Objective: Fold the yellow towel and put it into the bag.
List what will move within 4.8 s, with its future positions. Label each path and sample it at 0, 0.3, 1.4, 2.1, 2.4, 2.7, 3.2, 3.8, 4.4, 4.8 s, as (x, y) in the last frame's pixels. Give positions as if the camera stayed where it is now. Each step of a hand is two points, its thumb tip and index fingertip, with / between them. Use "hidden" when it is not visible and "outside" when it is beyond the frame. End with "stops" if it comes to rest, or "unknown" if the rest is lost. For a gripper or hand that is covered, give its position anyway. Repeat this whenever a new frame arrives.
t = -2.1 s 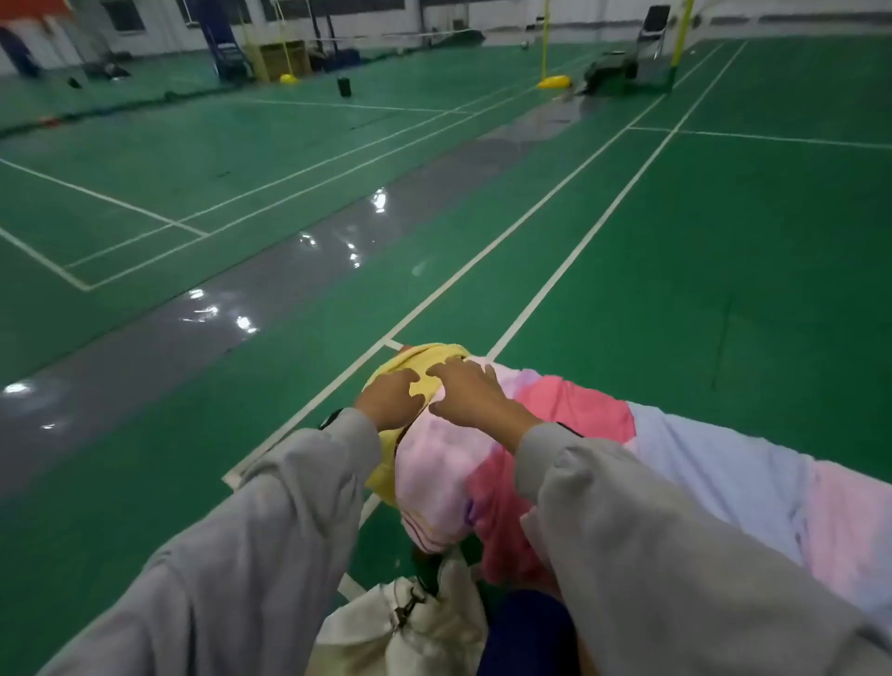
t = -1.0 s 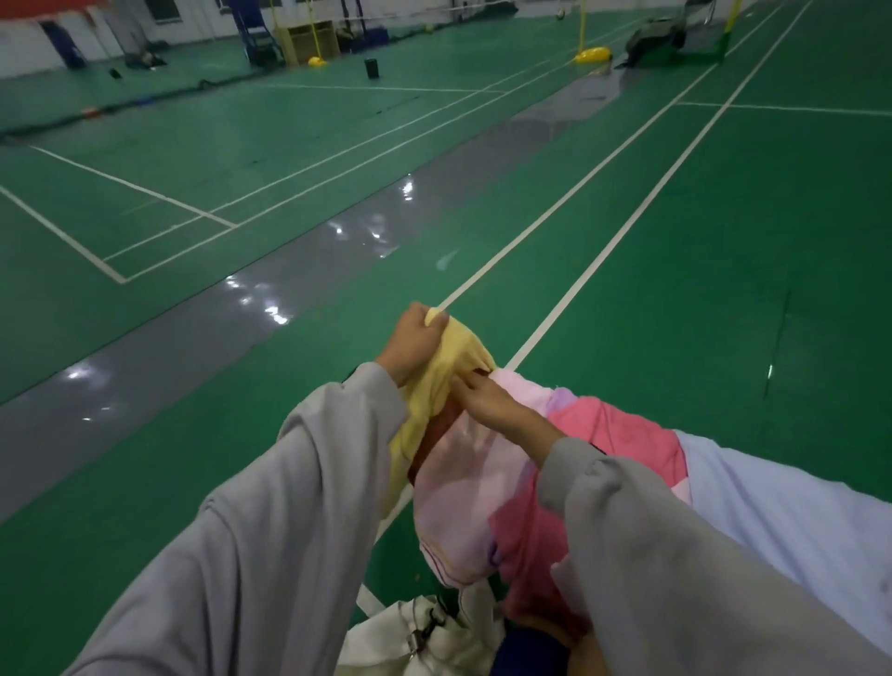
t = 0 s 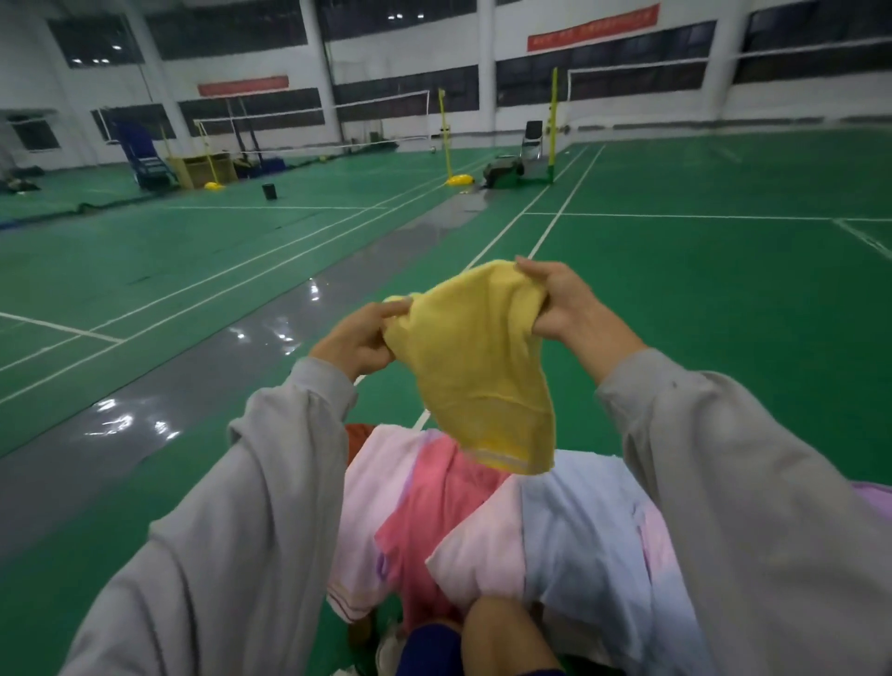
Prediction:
yellow striped towel: (477, 360) (481, 364) (432, 357) (456, 350) (465, 343) (465, 353) (459, 374) (465, 369) (471, 388) (496, 511)
left hand: (414, 310)/(422, 314) (410, 287)/(390, 303) (351, 274)/(353, 255) (361, 286)/(345, 273) (359, 290)/(354, 288) (351, 292)/(347, 288) (340, 307)/(354, 307) (367, 323)/(371, 320) (359, 368)/(367, 368) (380, 526)/(383, 526)
right hand: (507, 270)/(499, 277) (550, 265)/(553, 261) (530, 323)/(524, 305) (524, 272)/(530, 248) (579, 253)/(573, 267) (567, 258)/(560, 268) (573, 271)/(567, 280) (579, 288)/(569, 290) (581, 344)/(576, 342) (626, 553)/(613, 545)

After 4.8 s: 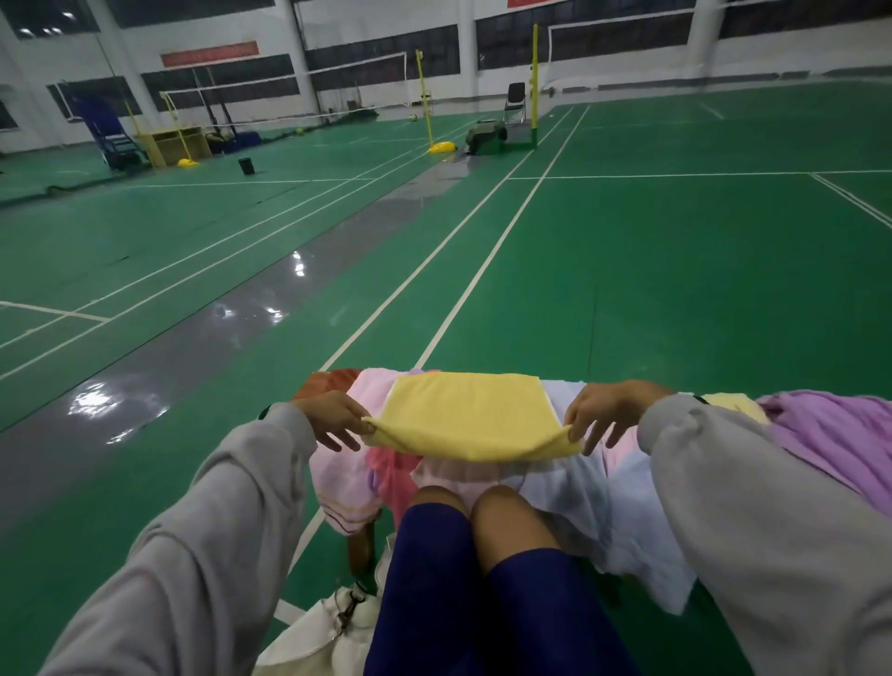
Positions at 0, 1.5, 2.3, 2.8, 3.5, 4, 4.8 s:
yellow striped towel: (468, 415) (469, 405) (485, 392) (513, 401) (506, 398) (490, 381) (428, 372)
left hand: (367, 434)/(369, 435) (409, 397)/(386, 398) (482, 350)/(473, 358) (523, 377)/(516, 388) (495, 395)/(477, 394) (479, 362)/(484, 369) (407, 364)/(416, 367)
right hand: (580, 441)/(570, 437) (534, 372)/(530, 372) (467, 323)/(467, 352) (519, 378)/(519, 375) (510, 393)/(530, 397) (501, 352)/(493, 369) (440, 368)/(443, 365)

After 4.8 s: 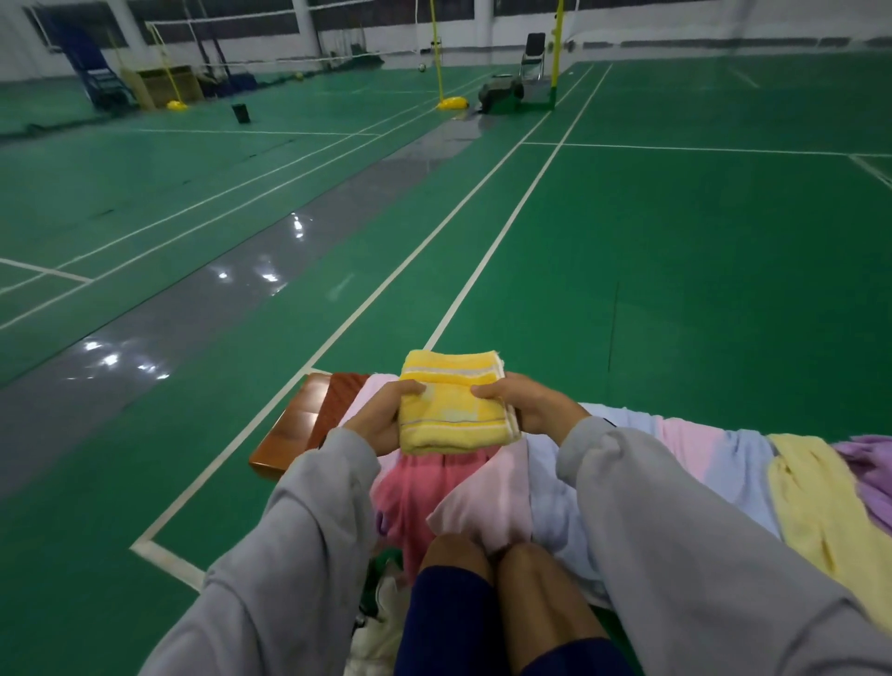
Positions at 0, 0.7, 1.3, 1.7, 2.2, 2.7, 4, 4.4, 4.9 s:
yellow striped towel: (454, 401) (467, 411) (473, 417) (456, 380) (470, 411) (476, 403) (495, 410) (490, 430) (488, 436)
left hand: (430, 393)/(439, 395) (394, 427)/(406, 414) (479, 411)/(476, 407) (428, 347)/(472, 364) (415, 350)/(474, 390) (446, 406)/(452, 403) (458, 419)/(475, 407) (443, 438)/(458, 431) (498, 411)/(495, 411)
right hand: (470, 398)/(471, 391) (493, 373)/(493, 384) (492, 382)/(481, 375) (488, 329)/(453, 372) (471, 345)/(490, 369) (504, 363)/(497, 389) (533, 416)/(514, 405) (531, 396)/(528, 411) (524, 425)/(498, 392)

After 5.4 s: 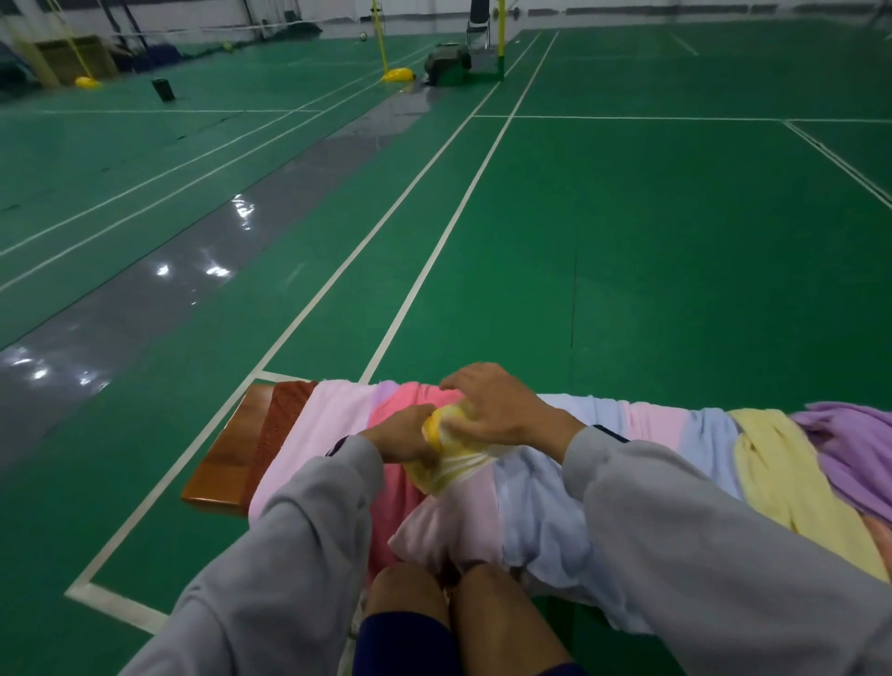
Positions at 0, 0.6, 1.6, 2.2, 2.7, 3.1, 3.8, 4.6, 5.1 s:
yellow striped towel: (446, 449) (441, 451) (275, 437) (233, 424) (228, 426) (219, 428) (210, 446) (191, 484) (191, 484)
rust-brown patterned towel: (279, 425) (279, 425) (279, 425) (279, 425) (279, 406) (258, 423) (315, 356) (494, 362) (495, 371)
left hand: (438, 461)/(443, 429) (451, 457)/(452, 423) (282, 415)/(268, 412) (268, 446)/(243, 413) (264, 437)/(241, 415) (266, 431)/(263, 430) (262, 263)/(299, 259) (446, 278)/(389, 296) (422, 297)/(431, 299)
right hand: (447, 422)/(443, 390) (451, 453)/(450, 423) (279, 422)/(294, 419) (270, 447)/(270, 429) (277, 451)/(283, 450) (280, 410)/(271, 406) (311, 242)/(327, 215) (478, 231)/(490, 258) (519, 230)/(526, 215)

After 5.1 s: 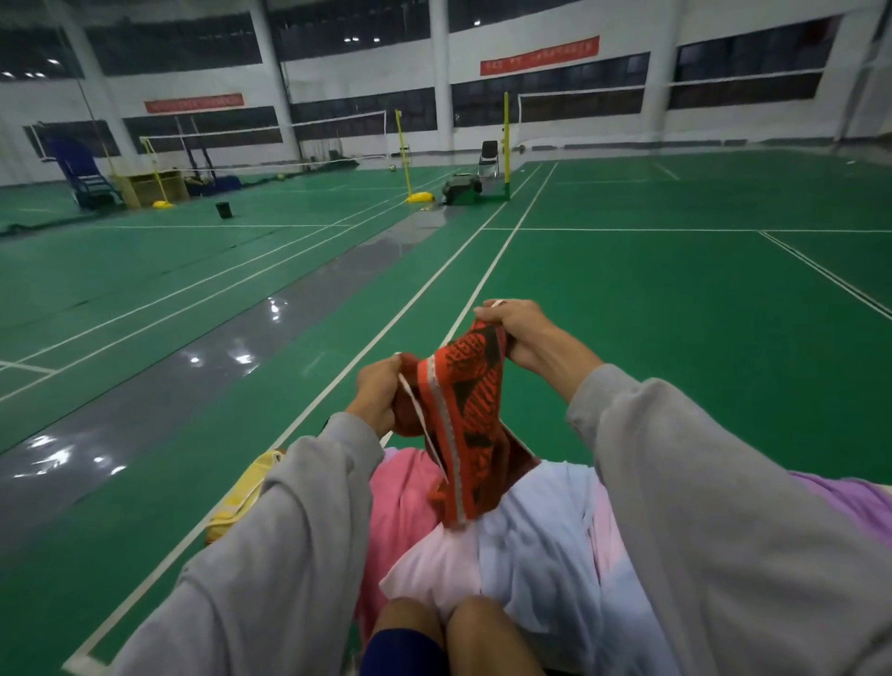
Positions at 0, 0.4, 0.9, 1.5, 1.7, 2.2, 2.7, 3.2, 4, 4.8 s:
rust-brown patterned towel: (463, 421) (435, 428) (436, 413) (458, 417) (463, 389) (478, 390) (486, 388) (486, 381) (491, 384) (495, 388)
left hand: (413, 367)/(419, 369) (368, 332)/(377, 331) (390, 323)/(398, 320) (358, 321)/(367, 325) (366, 304)/(377, 313) (377, 307)/(384, 311) (375, 310)/(385, 310) (376, 302)/(376, 297) (387, 304)/(394, 306) (386, 322)/(390, 321)
right hand: (476, 321)/(482, 312) (517, 442)/(510, 441) (466, 369)/(461, 373) (520, 309)/(530, 315) (540, 288)/(545, 305) (591, 332)/(576, 331) (593, 299)/(576, 315) (608, 294)/(585, 305) (591, 342)/(589, 331) (593, 329)/(600, 327)

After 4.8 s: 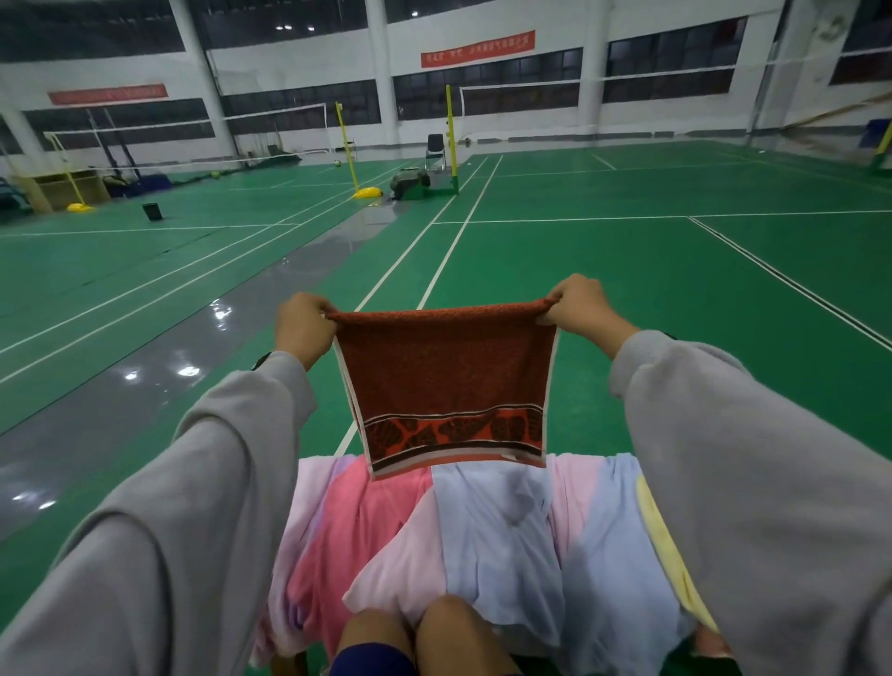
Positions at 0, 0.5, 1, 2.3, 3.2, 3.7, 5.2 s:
rust-brown patterned towel: (446, 387) (452, 394) (430, 350) (442, 482) (462, 479) (462, 490) (483, 455)
left hand: (329, 327)/(334, 325) (339, 323)/(343, 337) (323, 295)/(335, 303) (349, 438)/(348, 453) (364, 515)/(354, 513) (453, 455)/(447, 453) (459, 449)/(470, 450)
right hand: (539, 321)/(545, 319) (518, 330)/(525, 336) (522, 298)/(524, 299) (526, 437)/(535, 448) (372, 468)/(387, 483) (428, 441)/(435, 447) (506, 453)/(510, 455)

